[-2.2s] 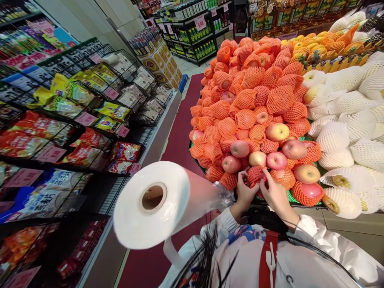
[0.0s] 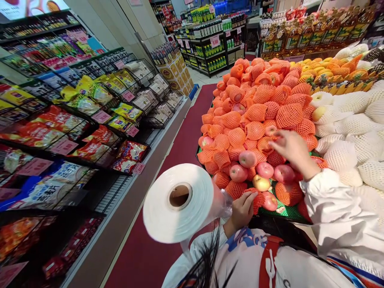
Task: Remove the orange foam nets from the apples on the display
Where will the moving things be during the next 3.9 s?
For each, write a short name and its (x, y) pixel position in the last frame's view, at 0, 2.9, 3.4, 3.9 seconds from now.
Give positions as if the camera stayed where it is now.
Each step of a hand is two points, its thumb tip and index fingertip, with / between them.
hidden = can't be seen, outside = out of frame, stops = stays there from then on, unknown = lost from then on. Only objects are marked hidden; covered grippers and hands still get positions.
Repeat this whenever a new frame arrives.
bunch of orange foam nets: (255, 199) (267, 209) (271, 203) hidden
left hand: (251, 201)/(257, 194) (267, 206)/(261, 205) (272, 189)/(269, 180) unknown
right hand: (270, 141)/(276, 134) (293, 136)/(299, 119) (278, 169)/(298, 148) (280, 191)/(288, 201)

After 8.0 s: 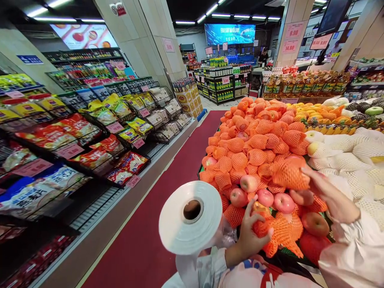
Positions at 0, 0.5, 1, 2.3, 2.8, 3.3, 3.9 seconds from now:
bunch of orange foam nets: (277, 233) (273, 228) (281, 244) (276, 232) (274, 228) (276, 230) (272, 230)
pale pink apple: (293, 173) (282, 164) (274, 158) stops
large pink apple: hidden hidden (257, 158) (254, 157) (254, 158) (275, 192) (277, 170)
left hand: (269, 233)/(264, 226) (263, 239)/(257, 237) (276, 269)/(268, 249) (265, 243)/(259, 215) (263, 236)/(264, 223) (267, 235)/(266, 223) (261, 242)/(260, 234)

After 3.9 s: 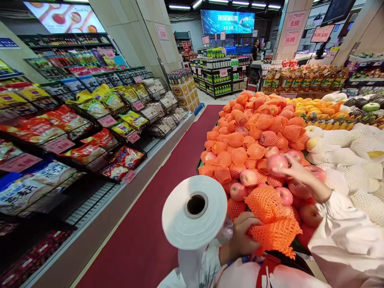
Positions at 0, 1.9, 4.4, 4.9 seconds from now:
bunch of orange foam nets: (273, 222) (270, 225) hidden outside
large pink apple: (277, 165) (285, 146) stops
left hand: (262, 234)/(261, 226) (259, 241)/(264, 216) outside/(286, 266) outside/(276, 280)

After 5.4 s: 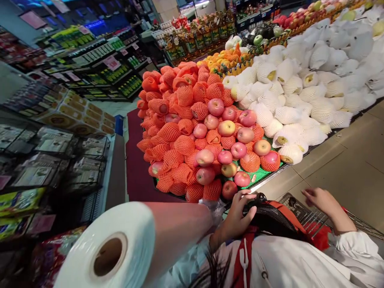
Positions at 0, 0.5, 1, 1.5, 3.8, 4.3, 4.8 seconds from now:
yellow-red apple: (262, 147) (260, 148) (269, 139) (257, 167) hidden hidden hidden
pink-green apple: (250, 162) (250, 162) (252, 159) (236, 164) (264, 161) (272, 173) (246, 170)
orange foam net: (250, 162) (250, 162) (252, 160) (236, 164) (264, 161) (253, 171) (241, 189)
left hand: (254, 208)/(257, 198) (255, 177)/(245, 165) (259, 165)/(243, 160) (243, 169)/(230, 162) (255, 180)/(254, 170) (231, 170)/(229, 174) (247, 187)/(236, 176)
right hand: (293, 181)/(295, 187) (260, 155)/(256, 142) (266, 148)/(267, 132) (261, 174)/(251, 164) unknown

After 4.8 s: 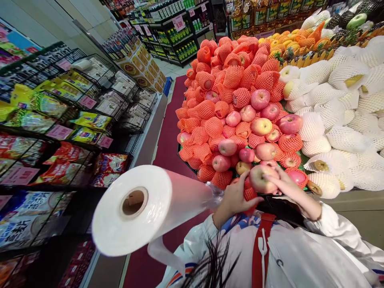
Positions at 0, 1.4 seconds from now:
pink-green apple: (263, 178) (257, 171)
orange foam net: (250, 194) (264, 204)
pink-red apple: (296, 178) (308, 193)
orange foam net: (297, 180) (294, 189)
left hand: (257, 196)/(250, 180) (277, 198)/(272, 185)
right hand: (263, 173)/(265, 170) (295, 203)/(307, 176)

